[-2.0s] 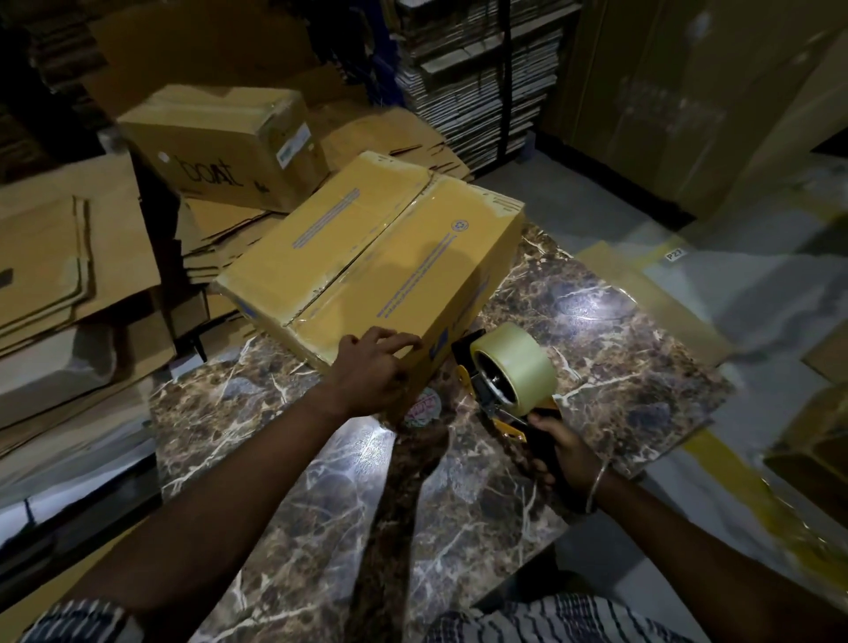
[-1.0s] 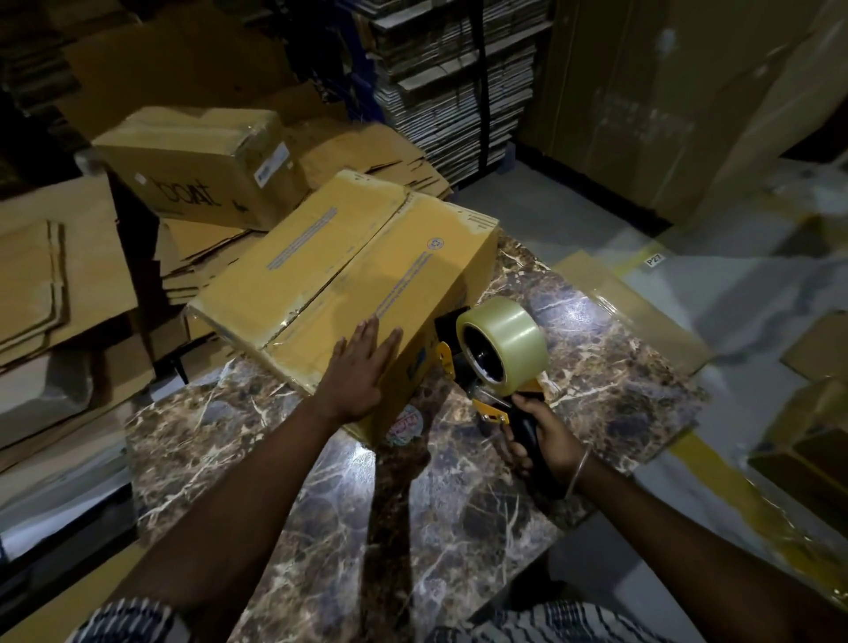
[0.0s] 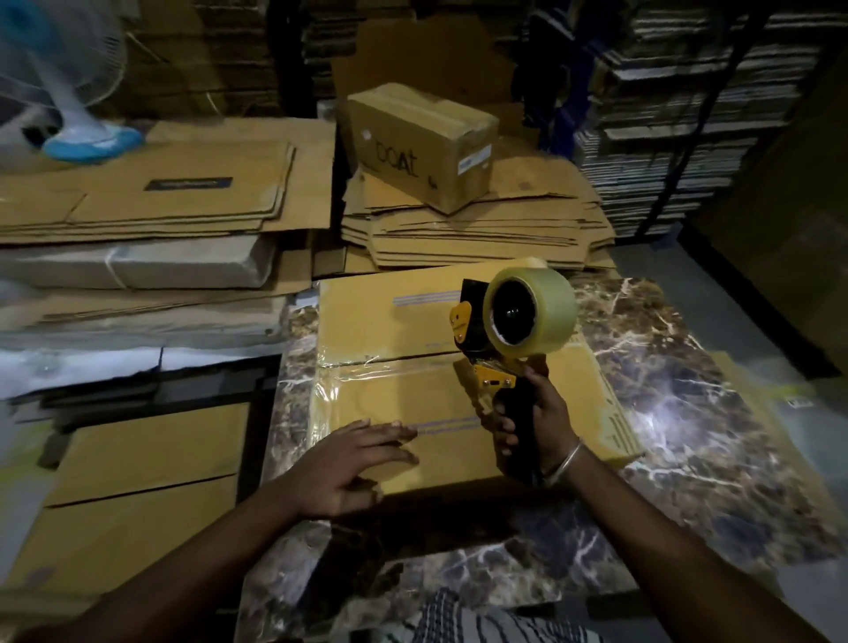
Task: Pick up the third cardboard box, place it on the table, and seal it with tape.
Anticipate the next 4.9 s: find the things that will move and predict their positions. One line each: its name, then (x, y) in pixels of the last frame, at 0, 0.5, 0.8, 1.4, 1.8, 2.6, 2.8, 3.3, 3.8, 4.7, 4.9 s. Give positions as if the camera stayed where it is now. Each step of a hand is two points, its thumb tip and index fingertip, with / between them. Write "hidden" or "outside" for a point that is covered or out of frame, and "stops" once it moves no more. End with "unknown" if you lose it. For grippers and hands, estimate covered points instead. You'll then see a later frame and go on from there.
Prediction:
yellow and black tape dispenser: (510, 347) (512, 350) (544, 329) (601, 306) (619, 302) (637, 303) (640, 305) (663, 308) (668, 308) (625, 314) (615, 304)
left hand: (389, 488)/(416, 450) (415, 390)/(428, 390) (462, 320)/(495, 354) (532, 300)/(561, 318) (548, 318)/(568, 321) (580, 326)/(595, 326) (582, 334)/(596, 334) (570, 323)/(585, 328) (578, 324)/(595, 330) (551, 302)/(562, 303) (542, 270)/(553, 275)
right hand: (518, 370)/(499, 413) (521, 375)/(505, 417) (556, 353)/(543, 400) (617, 327)/(591, 373) (632, 322)/(607, 367) (644, 324)/(619, 365) (649, 326)/(623, 366) (680, 331)/(638, 373) (687, 338)/(644, 377) (631, 334)/(620, 370) (622, 324)/(613, 357)

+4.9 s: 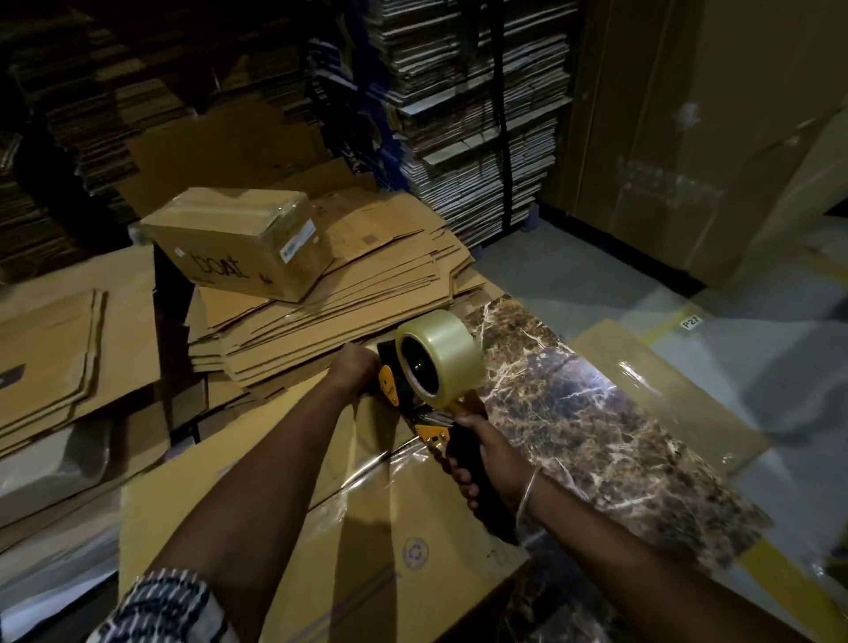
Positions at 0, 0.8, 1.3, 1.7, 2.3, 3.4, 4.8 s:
large cardboard box with blue print: (322, 514) (322, 514) (322, 514) (322, 514) (322, 514) (303, 519) (277, 506)
yellow and black tape dispenser: (437, 398) (425, 357) (419, 360) (422, 359) (425, 369) (423, 387) (433, 417)
left hand: (373, 364)/(383, 369) (367, 329)/(365, 338) (366, 338)/(361, 340) (365, 331)/(353, 333) (372, 339)/(366, 356) (367, 367)/(368, 354) (379, 384)/(382, 373)
right hand: (454, 416)/(454, 466) (434, 372)/(431, 417) (430, 374)/(428, 418) (430, 370)/(427, 414) (439, 381)/(446, 427) (438, 400)/(452, 445) (449, 426)/(459, 473)

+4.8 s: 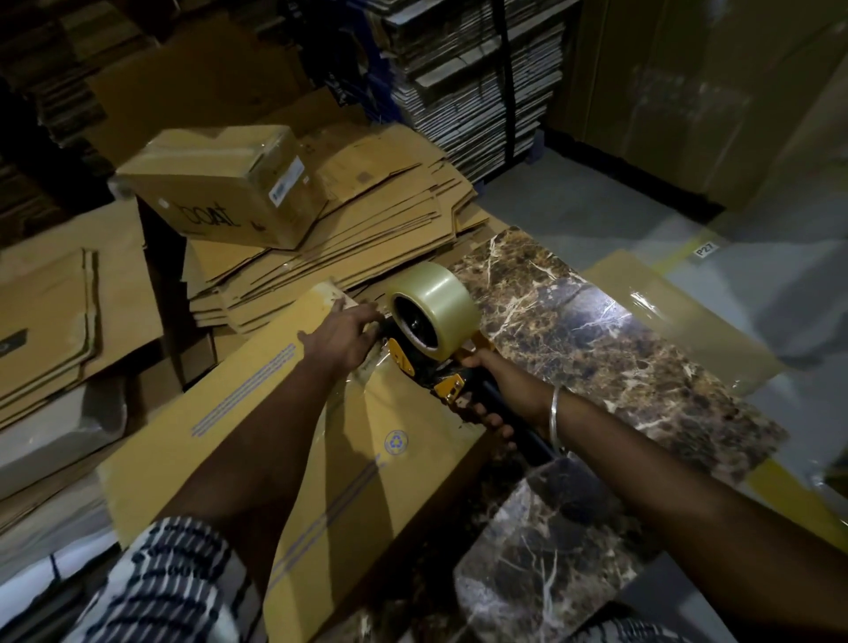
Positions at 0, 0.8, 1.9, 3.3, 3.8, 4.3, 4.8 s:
large cardboard box with blue print: (294, 448) (284, 457) (266, 464) (252, 476) (250, 458) stops
yellow and black tape dispenser: (444, 350) (483, 387) (497, 390) (527, 441) (527, 445) (511, 436) (518, 421)
left hand: (385, 323)/(387, 312) (416, 365)/(421, 356) (421, 371)/(426, 361) (420, 366)/(427, 351) (442, 389)/(462, 378) (436, 396)/(454, 390) (450, 393)/(456, 390)
right hand: (461, 359)/(473, 404) (511, 402)/(532, 453) (523, 406)/(547, 458) (549, 466)/(546, 486) (552, 465)/(532, 471) (533, 452)/(521, 476) (536, 444)/(546, 481)

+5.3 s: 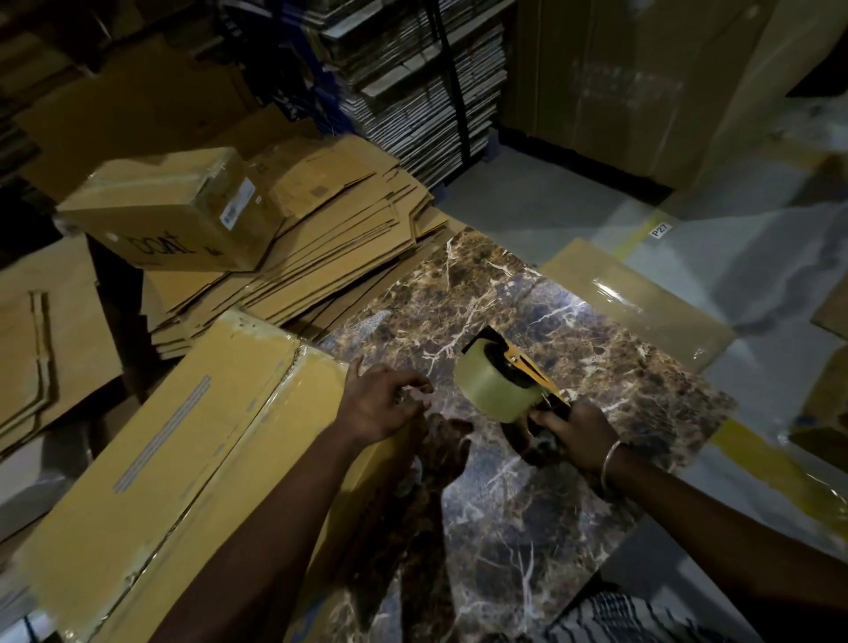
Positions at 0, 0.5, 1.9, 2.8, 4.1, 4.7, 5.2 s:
large cardboard box with blue print: (212, 485) (213, 496) (221, 530) (224, 531) stops
left hand: (429, 395)/(429, 385) (426, 413)/(424, 420) (435, 440)/(413, 423) (410, 434)/(373, 406) (397, 432)/(374, 408) (392, 435)/(365, 401) (366, 452)/(355, 413)
right hand: (535, 416)/(544, 431) (517, 407)/(538, 409) (436, 425)/(411, 429) (429, 430)/(429, 443) (406, 424)/(425, 437) (389, 398)/(394, 412) (388, 406)/(381, 399)

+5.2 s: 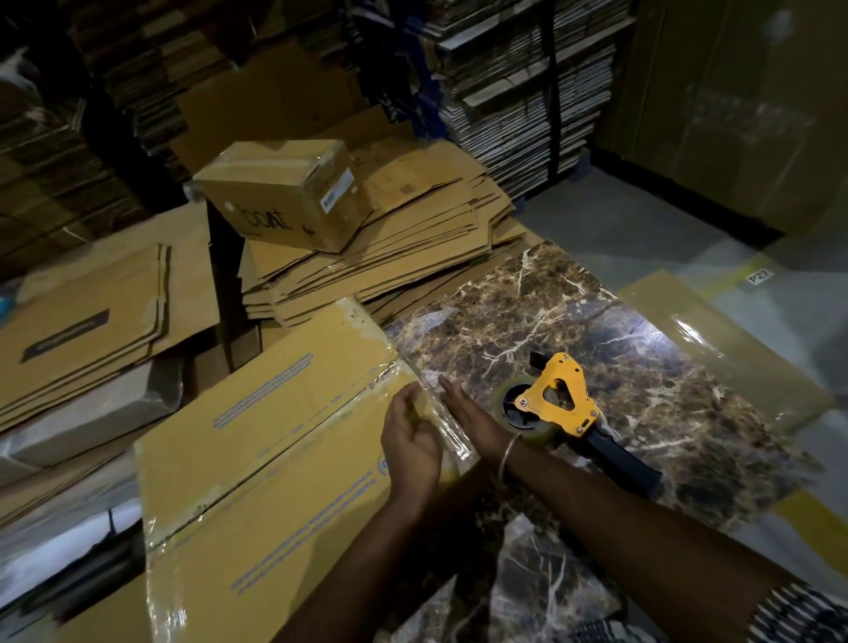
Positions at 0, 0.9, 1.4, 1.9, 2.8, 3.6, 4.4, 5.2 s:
large cardboard box with blue print: (298, 461) (313, 479) (313, 474) (314, 467) (331, 454) (334, 457) (332, 485) (309, 511)
left hand: (424, 427)/(418, 390) (448, 459)/(411, 402) (437, 425)/(414, 379) (431, 419)/(407, 377) (418, 343)/(402, 333) (398, 306)/(388, 313) (375, 314)/(365, 338) (341, 512)/(336, 467)
right hand: (448, 391)/(441, 385) (414, 410)/(432, 376) (430, 412)/(440, 386) (425, 350)/(423, 340) (413, 368)/(416, 345) (415, 368)/(417, 354) (403, 390)/(415, 367) (417, 421)/(425, 416)

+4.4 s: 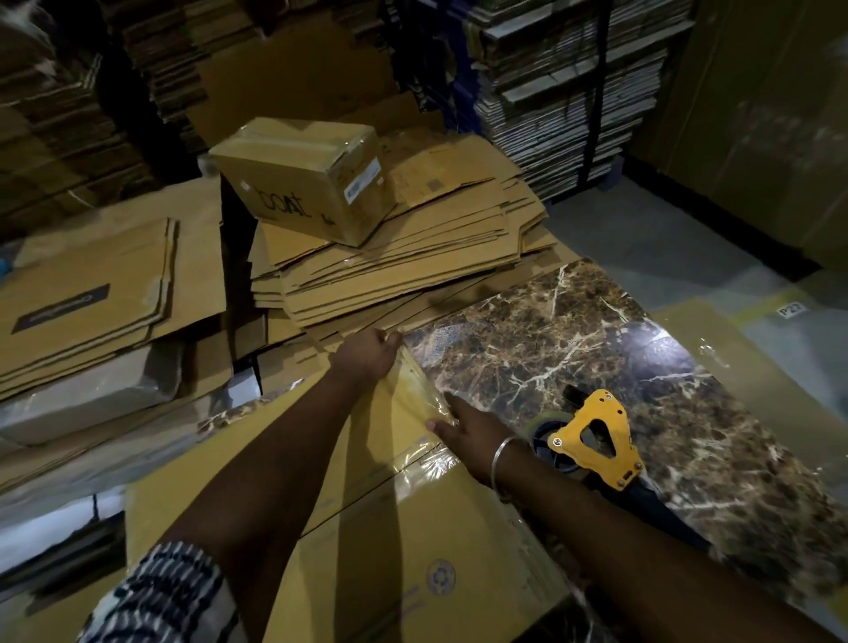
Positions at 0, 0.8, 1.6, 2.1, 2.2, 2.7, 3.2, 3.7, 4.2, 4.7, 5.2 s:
large cardboard box with blue print: (338, 514) (317, 541) (311, 551) stops
left hand: (400, 328)/(385, 350) (353, 563)/(348, 505) (324, 588)/(290, 530) (287, 555)/(291, 560) (303, 554)/(293, 562) (286, 532)/(290, 520) (285, 536)/(289, 523) (287, 539)/(291, 532) (289, 536)/(290, 538) (280, 523)/(263, 483) (313, 602)/(307, 538)
right hand: (428, 420)/(440, 391) (441, 458)/(451, 452) (410, 519)/(426, 443) (412, 523)/(405, 461) (413, 521)/(405, 459) (413, 521)/(407, 461) (390, 483)/(390, 472) (381, 466)/(386, 467) (378, 473)/(386, 454) (398, 490)/(411, 458) (381, 537)/(394, 457)

